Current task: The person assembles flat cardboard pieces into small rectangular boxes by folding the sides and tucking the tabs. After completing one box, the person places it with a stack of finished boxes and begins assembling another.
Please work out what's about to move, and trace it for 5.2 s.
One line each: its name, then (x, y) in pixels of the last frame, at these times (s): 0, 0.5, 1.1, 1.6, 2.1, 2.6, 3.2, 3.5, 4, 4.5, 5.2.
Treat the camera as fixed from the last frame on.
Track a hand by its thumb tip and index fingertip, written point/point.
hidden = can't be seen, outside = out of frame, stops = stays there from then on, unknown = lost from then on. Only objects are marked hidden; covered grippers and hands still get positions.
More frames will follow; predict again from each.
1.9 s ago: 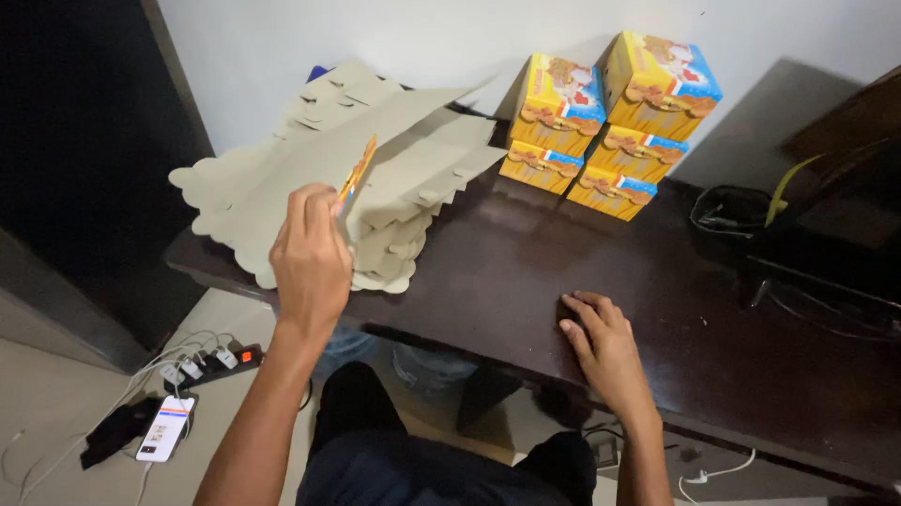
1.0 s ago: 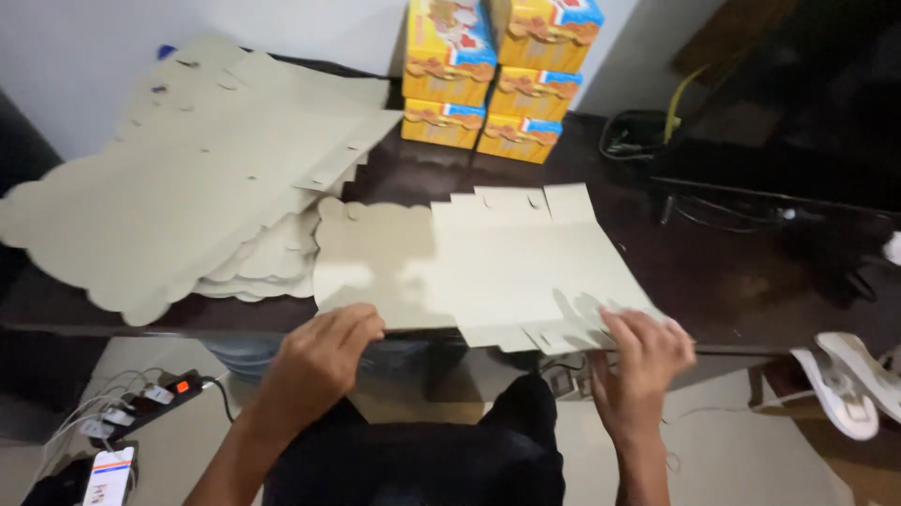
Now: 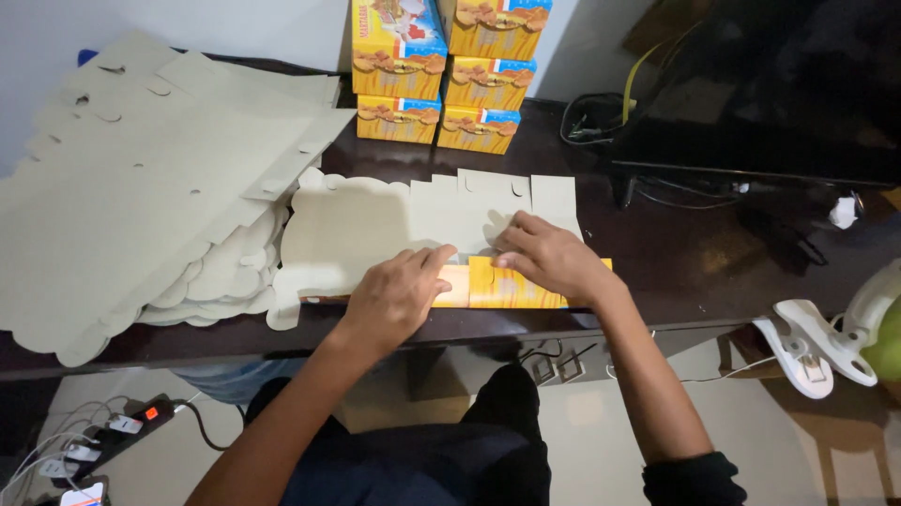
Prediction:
yellow and blue printed cardboard box blank: (439, 242) (438, 243) (442, 240) (437, 245) (464, 266) (450, 272) (435, 269) (428, 251) (427, 231) (432, 237) (433, 236)
left hand: (448, 283)/(454, 251) (445, 280)/(451, 248) (449, 278)/(452, 244) (464, 309)/(465, 266) (490, 336)/(517, 299) (380, 340)/(419, 332) (439, 368)/(446, 362) (463, 343)/(460, 350) (506, 309)/(502, 308) (534, 302)/(525, 307) (535, 295)/(550, 299)
right hand: (494, 262)/(503, 250) (489, 261)/(479, 234) (492, 262)/(483, 236) (512, 293)/(517, 290) (495, 349)/(504, 348) (503, 437)/(528, 348) (495, 357)/(491, 326) (489, 332)/(475, 306) (530, 310)/(528, 266) (542, 324)/(545, 307) (549, 310)/(540, 314)

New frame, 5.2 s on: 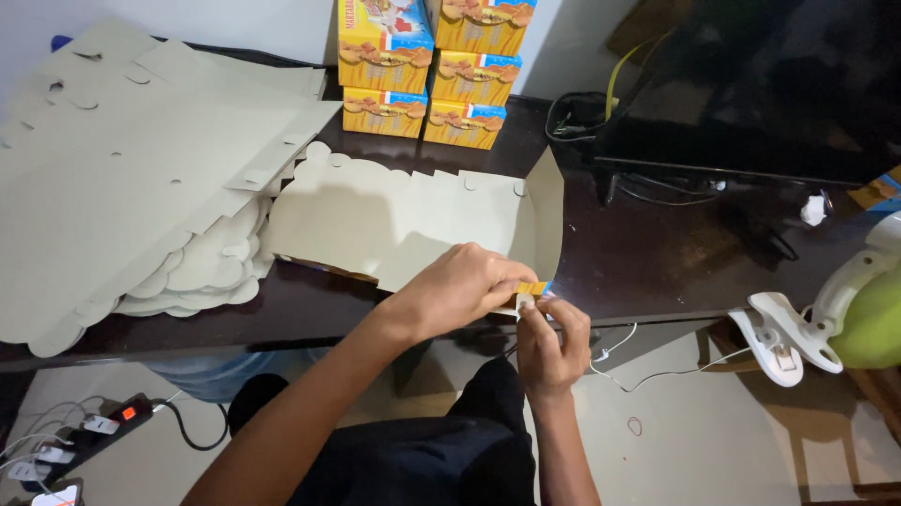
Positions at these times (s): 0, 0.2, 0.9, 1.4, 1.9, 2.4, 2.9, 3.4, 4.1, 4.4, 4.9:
yellow and blue printed cardboard box blank: (420, 228) (418, 230) (417, 225) (414, 224) (409, 225) (416, 223) (420, 223) (424, 225) (462, 212) (478, 217) (474, 214)
left hand: (519, 285)/(534, 289) (517, 281)/(536, 283) (524, 314)/(532, 290) (526, 302)/(523, 307) (518, 306)/(518, 291) (405, 292)/(453, 267) (415, 282)/(412, 278) (447, 270)/(446, 266) (509, 279)/(510, 271) (525, 278)/(533, 271) (524, 275)/(531, 270)
right hand: (533, 300)/(524, 304) (534, 302)/(525, 306) (538, 303)/(554, 294) (521, 317)/(564, 280) (509, 307)/(543, 273) (524, 314)/(547, 300) (486, 287)/(498, 262) (481, 301)/(464, 298) (483, 310)/(480, 307) (486, 305)/(491, 315) (477, 297)/(492, 317)

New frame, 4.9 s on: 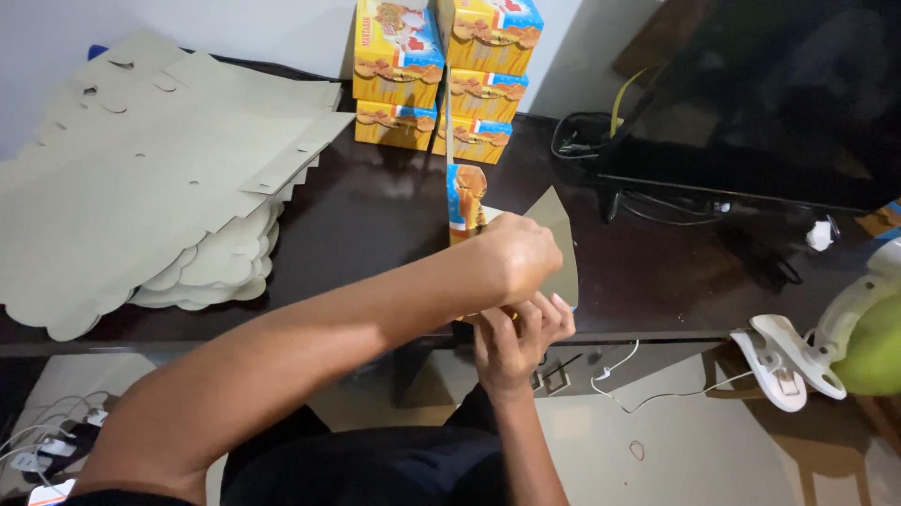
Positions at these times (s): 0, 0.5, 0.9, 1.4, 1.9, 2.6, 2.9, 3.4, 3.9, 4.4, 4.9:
yellow and blue printed cardboard box blank: (476, 218) (476, 219) (468, 217) (456, 214) (445, 220) (443, 215) (447, 213) (452, 220) (457, 229) stops
left hand: (523, 280)/(531, 276) (522, 270)/(524, 274) (465, 248)/(472, 218) (490, 283)/(492, 284) (467, 285)/(457, 271) (460, 278)/(457, 271) (461, 280)/(463, 277) (462, 298)/(461, 279) (465, 312)/(461, 291) (453, 307)/(448, 286) (450, 301)/(443, 298)
right hand: (476, 296)/(489, 317) (472, 288)/(480, 308) (458, 302)/(479, 310) (460, 308)/(498, 305) (483, 307)/(527, 287) (487, 302)/(515, 285) (489, 303)/(517, 286) (527, 265)/(516, 243) (445, 269)/(433, 270) (431, 271)/(431, 280) (422, 267)/(433, 275)

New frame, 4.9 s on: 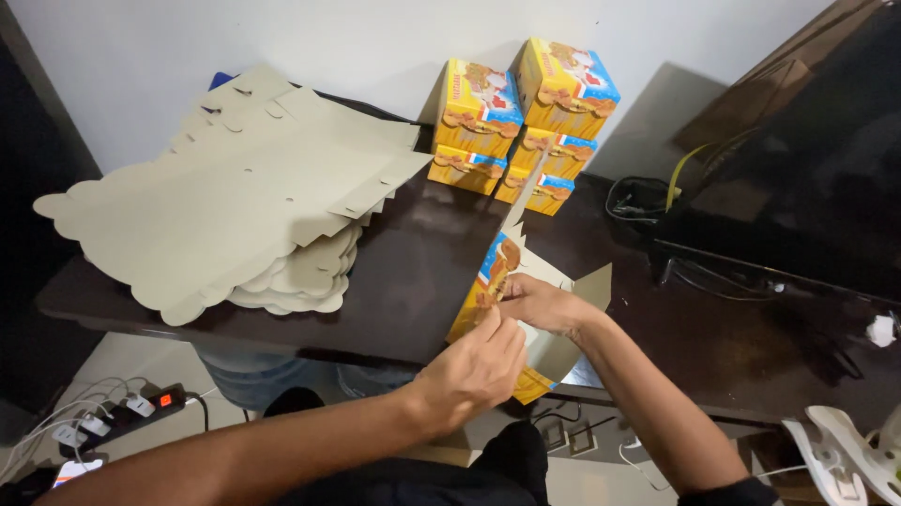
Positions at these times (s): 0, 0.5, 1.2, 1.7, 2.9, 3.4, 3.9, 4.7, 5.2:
yellow and blue printed cardboard box blank: (518, 284) (514, 286) (501, 282) (491, 260) (487, 263) (490, 263) (486, 259) (476, 248) (480, 247)
left hand: (514, 353)/(505, 348) (506, 348)/(496, 347) (486, 330)/(481, 339) (433, 244)/(442, 236) (473, 318)/(477, 311) (468, 314)/(478, 309) (464, 307)/(467, 315) (455, 320)/(465, 321) (458, 323)/(473, 315)
right hand: (483, 313)/(493, 323) (480, 312)/(484, 324) (619, 285)/(603, 257) (562, 366)/(553, 335) (501, 372)/(489, 364) (515, 363)/(546, 343) (452, 414)/(473, 341) (481, 333)/(469, 326) (474, 335)/(473, 332)

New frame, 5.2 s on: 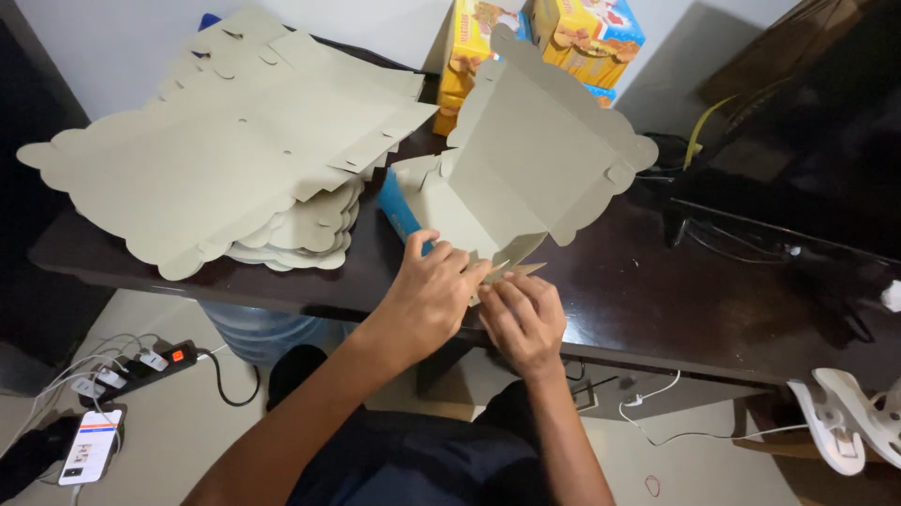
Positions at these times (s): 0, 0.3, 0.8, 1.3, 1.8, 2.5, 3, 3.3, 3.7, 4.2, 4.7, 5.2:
left hand: (465, 283)/(481, 274) (470, 282)/(488, 271) (466, 289)/(491, 270) (467, 290)/(497, 271) (479, 314)/(501, 285) (491, 315)/(495, 281) (441, 284)/(453, 280) (443, 273)/(444, 282) (433, 268)/(435, 284) (440, 278)/(442, 270) (531, 263)/(517, 264) (492, 264)/(481, 261)
right hand: (482, 295)/(481, 292) (490, 300)/(487, 298) (485, 301)/(487, 297) (486, 304)/(487, 299) (488, 311)/(490, 302) (487, 310)/(507, 297) (514, 288)/(536, 269) (514, 285)/(539, 264) (524, 288)/(546, 272) (531, 287)/(549, 272) (522, 290)/(556, 272) (489, 295)/(493, 271)

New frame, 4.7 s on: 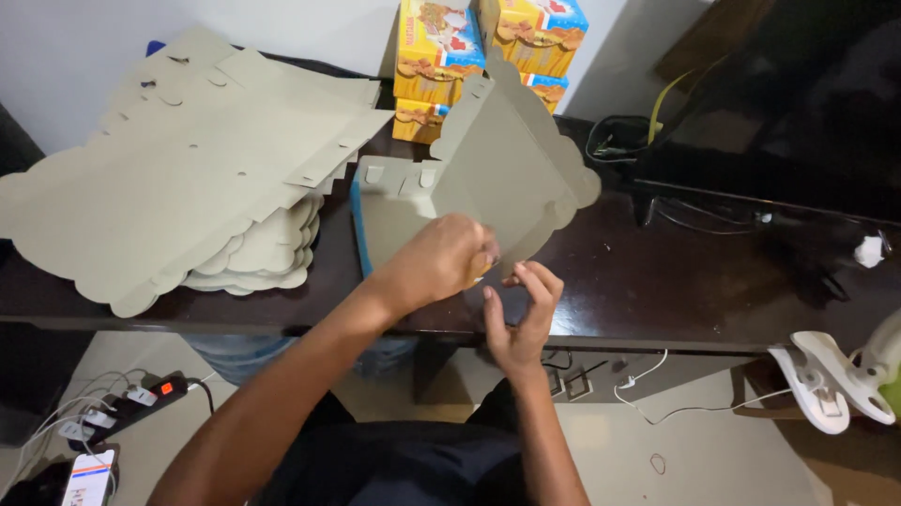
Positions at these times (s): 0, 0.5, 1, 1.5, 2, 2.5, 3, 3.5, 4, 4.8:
yellow and blue printed cardboard box blank: (458, 204) (440, 203) (436, 211) (433, 210) (425, 216) (426, 217) (427, 218) (434, 218) (431, 207) (438, 213)
left hand: (493, 260)/(480, 262) (455, 265)/(445, 263) (459, 269)/(451, 273) (467, 268)/(455, 274) (468, 271)/(457, 278) (471, 281)/(469, 289) (486, 309)/(475, 284) (461, 300)/(460, 284) (433, 277)/(437, 281) (475, 294)/(479, 280)
right hand: (488, 288)/(518, 266) (456, 296)/(456, 271) (464, 294)/(464, 297) (469, 290)/(464, 287) (474, 286)/(467, 285) (474, 286)/(471, 285) (478, 299)/(486, 287) (474, 302)/(502, 305) (479, 303)/(503, 301) (518, 298)/(538, 265)

